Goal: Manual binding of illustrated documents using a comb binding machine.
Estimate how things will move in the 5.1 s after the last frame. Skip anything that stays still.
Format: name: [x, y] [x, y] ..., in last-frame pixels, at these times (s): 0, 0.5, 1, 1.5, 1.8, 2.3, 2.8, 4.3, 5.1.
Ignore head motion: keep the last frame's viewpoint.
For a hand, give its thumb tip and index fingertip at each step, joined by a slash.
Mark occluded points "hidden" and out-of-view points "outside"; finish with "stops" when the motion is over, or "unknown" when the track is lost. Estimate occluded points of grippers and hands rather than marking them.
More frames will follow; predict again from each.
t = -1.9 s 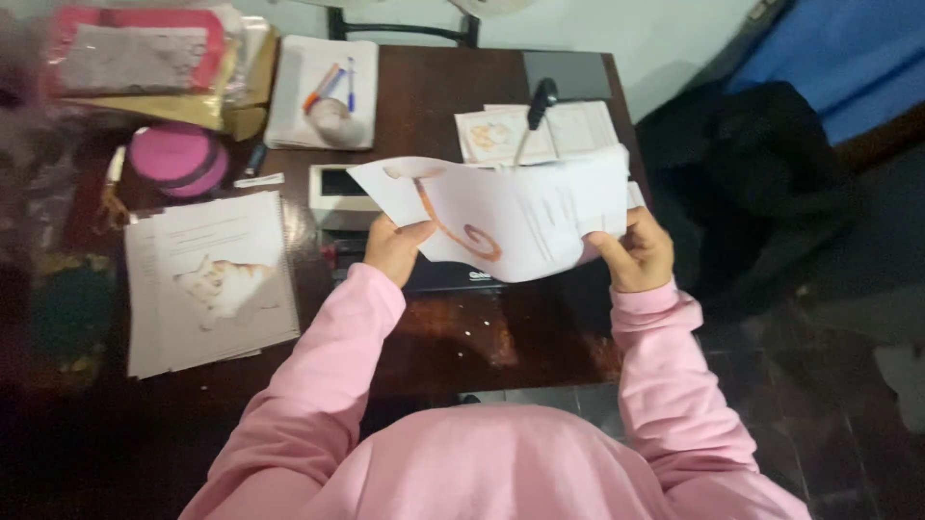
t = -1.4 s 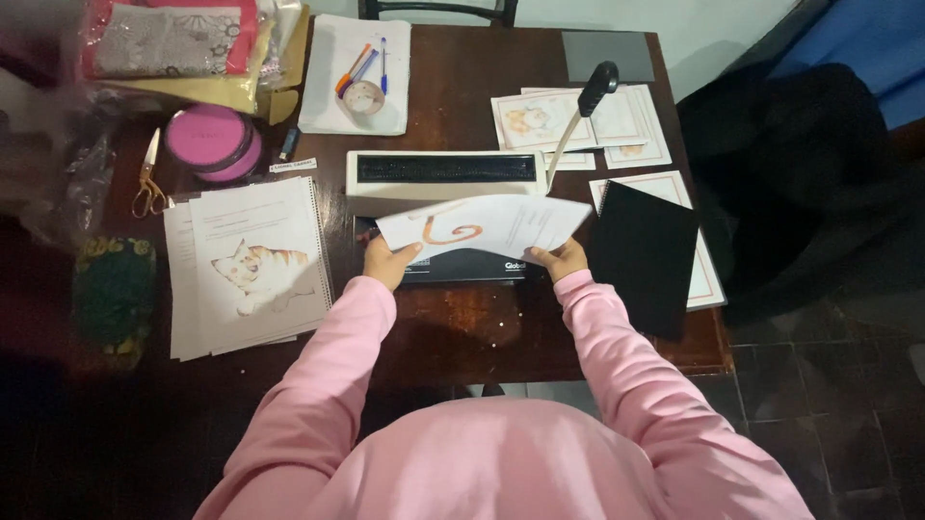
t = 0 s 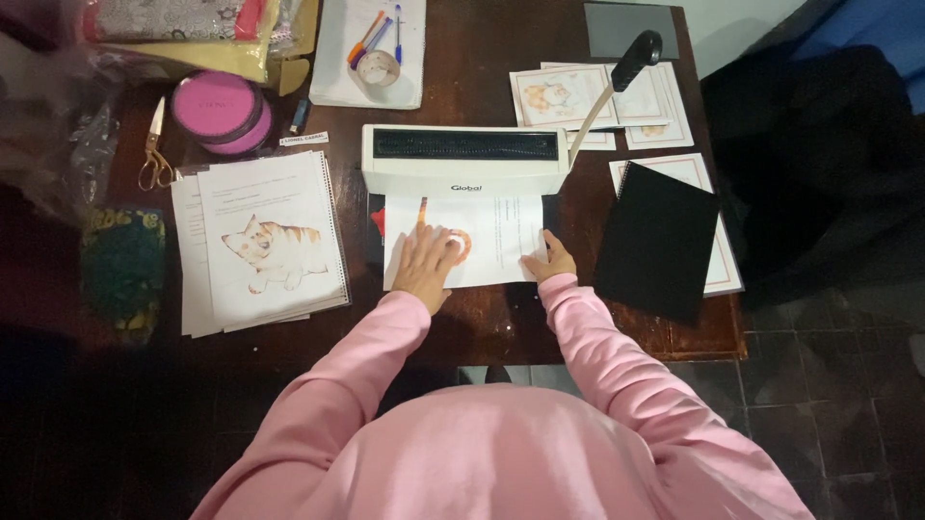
white sheets with orange tail drawing: [462, 238] [460, 241] [460, 240] [458, 242] [463, 238] [459, 242] [457, 244] [292, 235] [233, 246]
black plastic cover sheet: [656, 241] [656, 241] [656, 241] [656, 241] [656, 241] [656, 241] [656, 241] [650, 240] [212, 170]
binding machine lever with black handle: [622, 78] [622, 78] [622, 78] [622, 78] [622, 78] [581, 259] [620, 141] [612, 86] [612, 86]
left hand: [446, 293]/[454, 239] [432, 274]/[467, 240] [430, 274]/[465, 239] [427, 274]/[464, 241] [426, 274]/[465, 239] [423, 275]/[462, 242] [418, 278]/[459, 241] [254, 277]/[240, 261] [216, 270]/[151, 248]
right hand: [524, 260]/[545, 231] [520, 260]/[543, 231] [523, 259]/[543, 233] [524, 249]/[545, 227] [672, 34]/outside [562, 308]/[570, 310] [619, 142]/[620, 153] [653, 295]/[720, 275] [239, 255]/[215, 227]

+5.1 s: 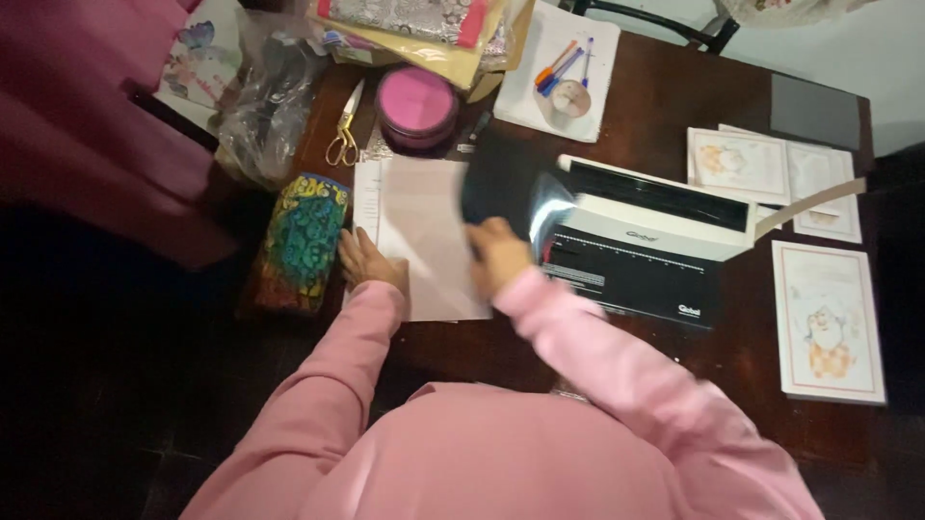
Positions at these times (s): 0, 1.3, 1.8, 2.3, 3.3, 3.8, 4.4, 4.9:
black plastic cover sheet: [517, 188] [432, 244] [767, 275] outside hidden hidden hidden hidden
stack of punched illustrated pages: [370, 209] [431, 246] [594, 209] [740, 242] [659, 282] [631, 303] [626, 308] [654, 294]
left hand: [405, 262]/[357, 227] [419, 254]/[409, 239] [489, 211]/[456, 152] [686, 241]/[682, 213] [618, 345]/[606, 314] [608, 325]/[599, 309] [608, 337]/[608, 323] [610, 320]/[587, 307]
right hand: [477, 264]/[462, 231] [459, 332]/[461, 291] [647, 269]/[651, 260] [780, 306]/[776, 310] [688, 349]/[686, 342] [651, 370]/[652, 363] [649, 378]/[642, 371] [678, 372]/[675, 372]

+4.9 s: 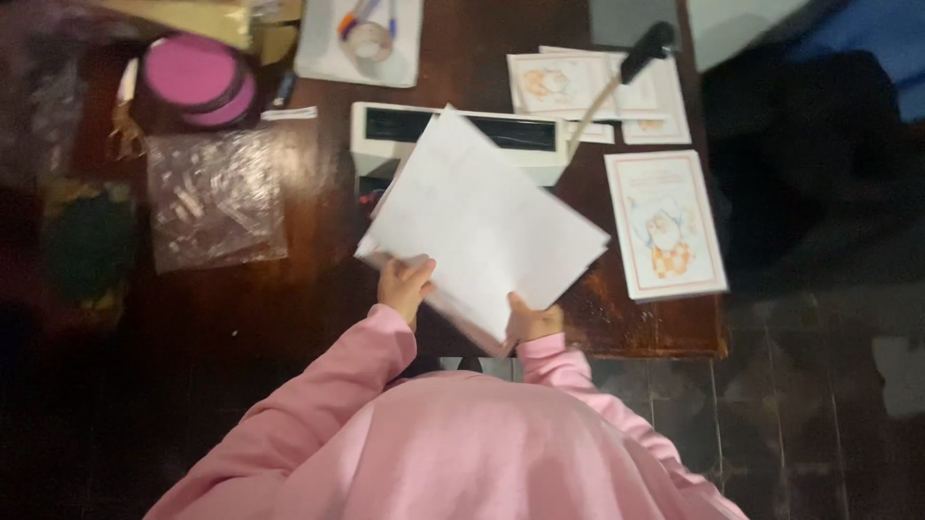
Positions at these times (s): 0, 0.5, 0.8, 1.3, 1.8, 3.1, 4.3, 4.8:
black plastic cover sheet: hidden [210, 214] [215, 235] [207, 234] [226, 235] hidden hidden hidden
stack of punched illustrated pages: [481, 228] [213, 209] [222, 230] [216, 230] [235, 229] [519, 152] [512, 198] [515, 188]
white sheets with black text: hidden hidden hidden [235, 168] [239, 234] stops
left hand: [432, 264]/[417, 256] [130, 211]/[172, 204] [172, 247]/[186, 243] [191, 268]/[182, 245] [191, 270]/[183, 245] [480, 243]/[474, 207] [474, 203]/[460, 177] [473, 205]/[460, 178]
right hand: [514, 298]/[515, 300] [279, 256]/[235, 233] [241, 287]/[216, 269] [299, 258]/[255, 236] [296, 196]/[312, 190] [501, 317]/[525, 244] [539, 217]/[542, 205] [536, 217]/[539, 203]

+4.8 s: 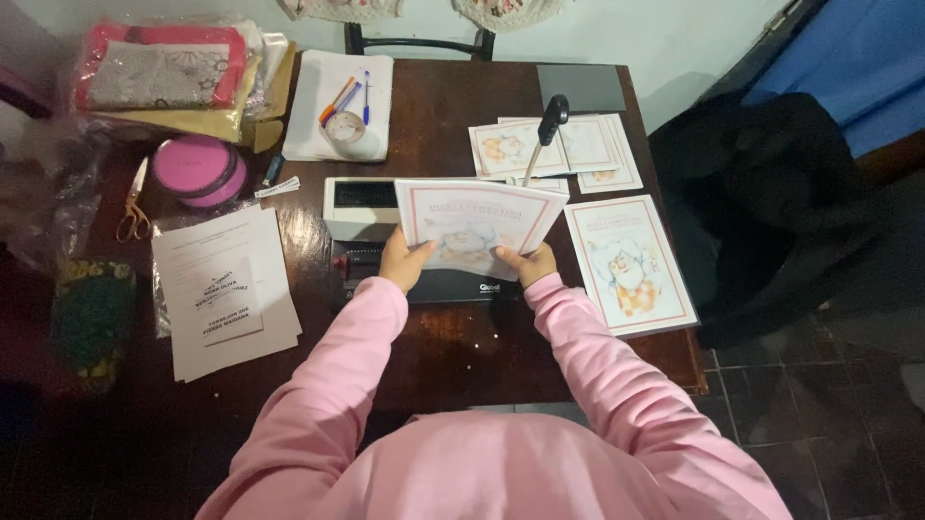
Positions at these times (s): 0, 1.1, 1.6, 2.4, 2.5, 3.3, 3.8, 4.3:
stack of punched illustrated pages: [474, 227] [477, 173] [473, 223] [471, 216] [470, 222] [486, 301] [539, 297] [521, 301]
left hand: [434, 244]/[423, 221] [456, 247]/[439, 218] [407, 235]/[404, 218] [409, 246]/[404, 225] [408, 250]/[405, 225] [428, 327]/[424, 308] [479, 315]/[475, 293] [465, 329]/[456, 311]
right hand: [498, 252]/[501, 239] [523, 271]/[533, 239] [532, 241]/[530, 226] [522, 249]/[524, 247] [522, 255]/[526, 253] [539, 325]/[539, 318] [591, 325]/[596, 323] [574, 322]/[578, 312]

